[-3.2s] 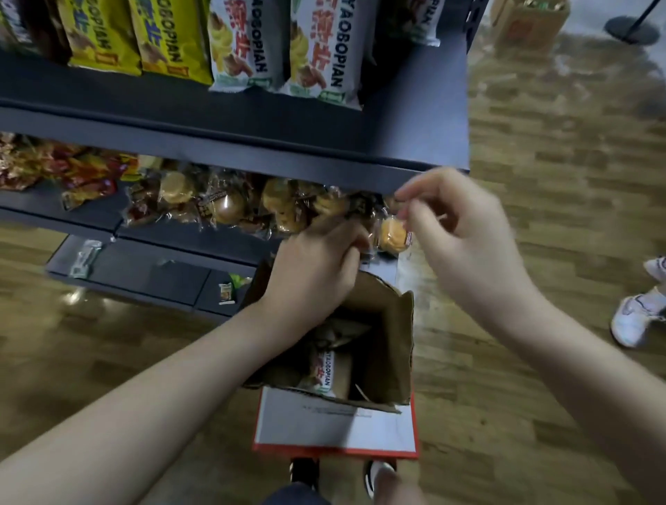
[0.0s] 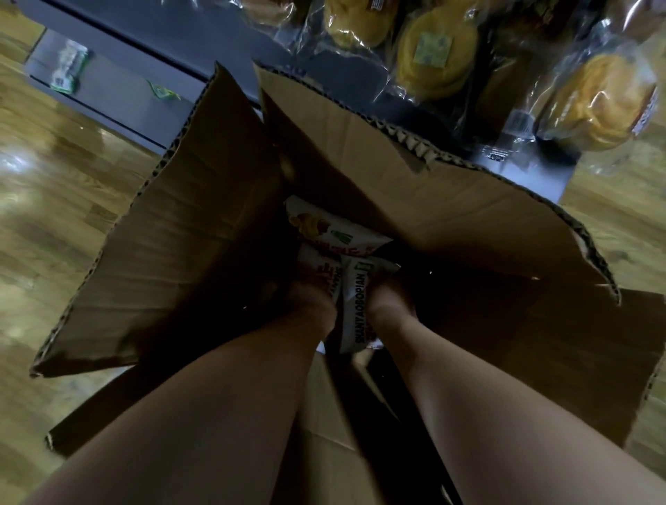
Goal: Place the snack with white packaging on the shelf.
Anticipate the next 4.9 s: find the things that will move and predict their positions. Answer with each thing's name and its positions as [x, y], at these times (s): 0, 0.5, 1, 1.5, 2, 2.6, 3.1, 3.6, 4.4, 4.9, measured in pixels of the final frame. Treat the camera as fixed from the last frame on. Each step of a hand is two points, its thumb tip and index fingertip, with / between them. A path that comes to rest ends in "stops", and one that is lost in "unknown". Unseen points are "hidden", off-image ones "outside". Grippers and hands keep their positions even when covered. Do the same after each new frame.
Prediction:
white yam chip bag: [323, 279] [321, 279] [319, 279] [301, 325] hidden hidden hidden hidden hidden hidden
white yam chip bag: [361, 300] [362, 292] [364, 284] [373, 276] [487, 367] hidden hidden hidden hidden hidden

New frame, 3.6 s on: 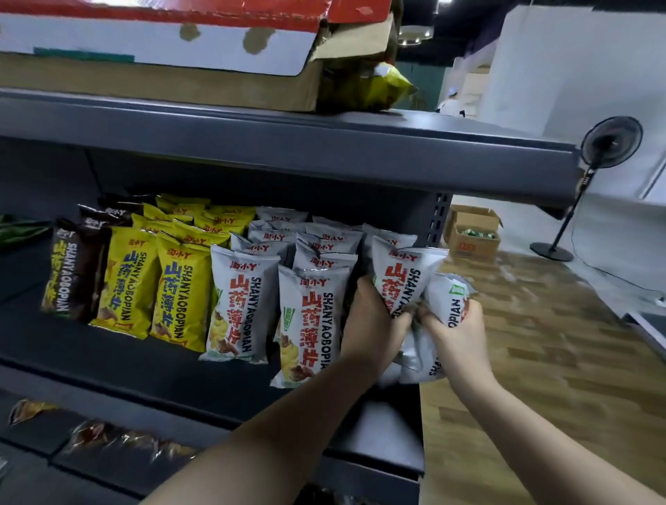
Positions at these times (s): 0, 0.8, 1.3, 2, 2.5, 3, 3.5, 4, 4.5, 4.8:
white yam chip bag: [401, 297] hidden hidden [387, 252] stops
white yam chip bag: [438, 323] [414, 309] [401, 295] [403, 297] [384, 307] [366, 289] [393, 305] [401, 318] [386, 299] [389, 292]
right hand: [413, 309]/[439, 301] [399, 297]/[419, 289] [381, 284]/[401, 270] [382, 279]/[414, 273] [360, 295]/[390, 274] [389, 307]/[373, 258] [407, 286]/[392, 283] [428, 279]/[403, 283] [382, 271]/[388, 271] [376, 278]/[399, 270]

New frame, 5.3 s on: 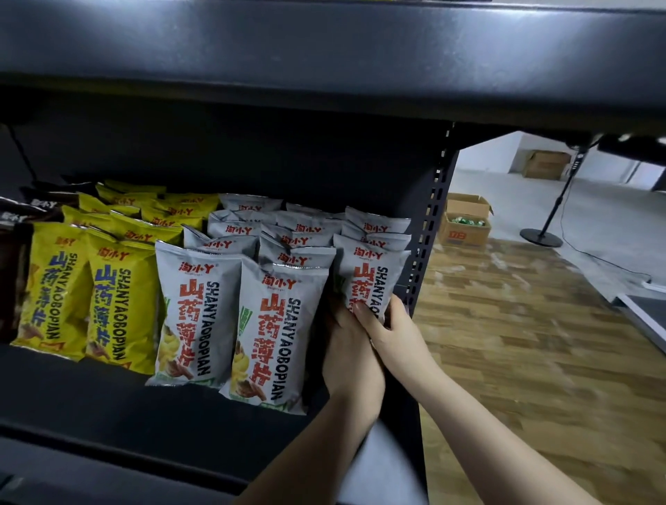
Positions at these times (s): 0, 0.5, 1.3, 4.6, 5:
white yam chip bag: [367, 286] [367, 287] [379, 254] stops
left hand: [375, 329]/[347, 319] [377, 343]/[355, 330] outside outside outside
right hand: [355, 302]/[363, 288] [352, 305]/[365, 292] [369, 455]/[366, 425] outside outside

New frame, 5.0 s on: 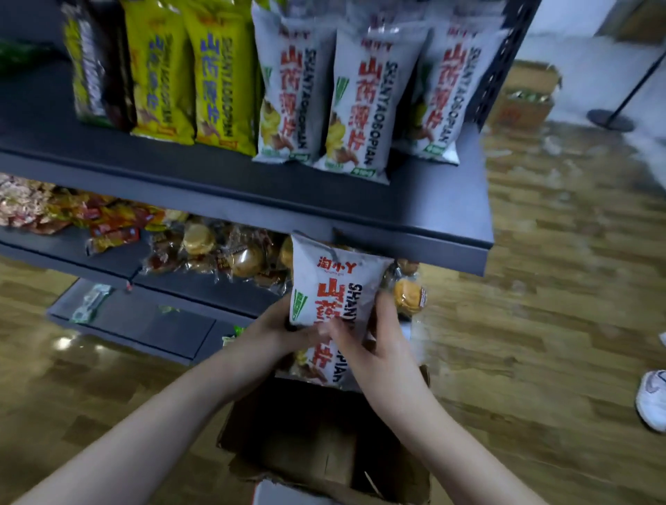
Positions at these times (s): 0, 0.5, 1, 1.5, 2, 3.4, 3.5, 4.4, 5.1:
white yam chip bag: [333, 314] [406, 117] [467, 86] [455, 94] [451, 98] [447, 104] stops
left hand: [340, 332]/[343, 304] [412, 92]/[401, 78] [453, 72]/[438, 72] [457, 134]/[415, 54] [462, 138]/[410, 86] [337, 141]/[325, 93] [306, 142]/[298, 84] [256, 136]/[250, 54] [244, 132]/[239, 50]
right hand: [330, 319]/[345, 287] [412, 116]/[424, 100] [477, 60]/[471, 68] [457, 87]/[460, 92] [471, 62]/[466, 68] [427, 107]/[433, 71] [381, 134]/[391, 89] [306, 121]/[336, 70] [264, 116]/[276, 65]

